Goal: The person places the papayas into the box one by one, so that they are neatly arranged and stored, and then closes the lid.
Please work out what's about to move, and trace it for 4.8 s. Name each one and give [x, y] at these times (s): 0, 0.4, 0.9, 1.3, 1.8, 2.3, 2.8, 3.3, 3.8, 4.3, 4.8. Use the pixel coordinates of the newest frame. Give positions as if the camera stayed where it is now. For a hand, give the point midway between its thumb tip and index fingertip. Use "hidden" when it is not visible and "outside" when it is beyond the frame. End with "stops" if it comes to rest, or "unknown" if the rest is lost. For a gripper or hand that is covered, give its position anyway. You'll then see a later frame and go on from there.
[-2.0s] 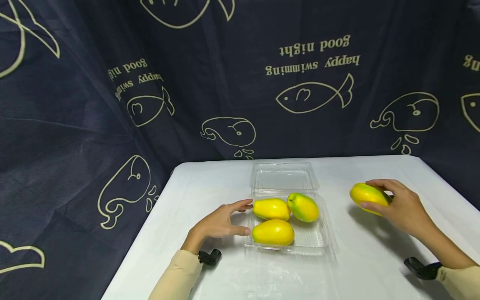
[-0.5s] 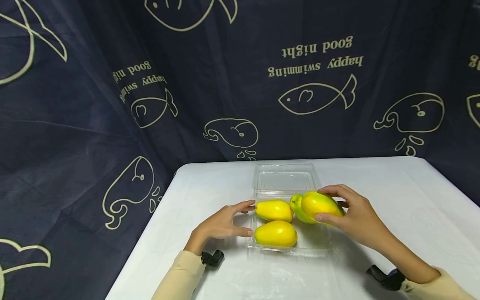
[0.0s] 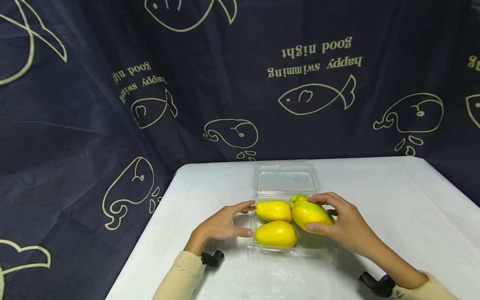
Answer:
yellow-green papaya: [312, 217] [308, 223] [307, 226] [308, 230] stops
right hand: [309, 215] [305, 222] [304, 226] [307, 231] [308, 233] [309, 227] [315, 211] [318, 196] [319, 191] stops

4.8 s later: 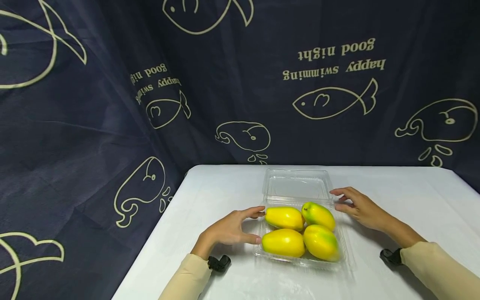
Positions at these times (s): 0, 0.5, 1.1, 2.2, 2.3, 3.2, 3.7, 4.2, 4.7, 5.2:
clear plastic box with hinged lid: [301, 217] [301, 217] [301, 215] [300, 207] [300, 207] [300, 211] [301, 214] [301, 217] [302, 220] [302, 225]
left hand: [265, 225] [265, 225] [264, 225] [265, 225] [265, 225] [264, 225] [264, 224] [259, 220] [254, 213] [254, 212]
right hand: [335, 200] [334, 201] [334, 201] [339, 198] [340, 197] [348, 191] [351, 191] [354, 197] [357, 206] [361, 215]

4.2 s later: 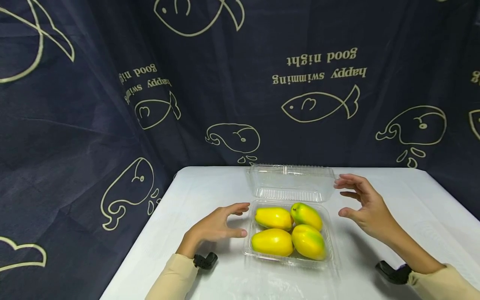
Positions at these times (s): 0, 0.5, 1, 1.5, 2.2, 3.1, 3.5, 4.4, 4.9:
clear plastic box with hinged lid: [289, 215] [290, 219] [291, 223] [292, 225] stops
left hand: [249, 220] [245, 213] [244, 212] [241, 217] [240, 228] [245, 235] [246, 236] [246, 239] [250, 244]
right hand: [338, 195] [341, 205] [345, 212] [351, 216] [349, 231] [345, 245] [343, 248] [340, 250] [342, 251]

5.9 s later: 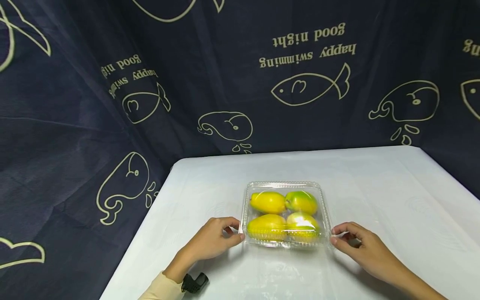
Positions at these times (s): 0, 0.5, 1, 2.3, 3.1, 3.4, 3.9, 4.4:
right hand: [333, 237] [334, 243] [333, 241] [327, 236] [326, 233] [327, 232] stops

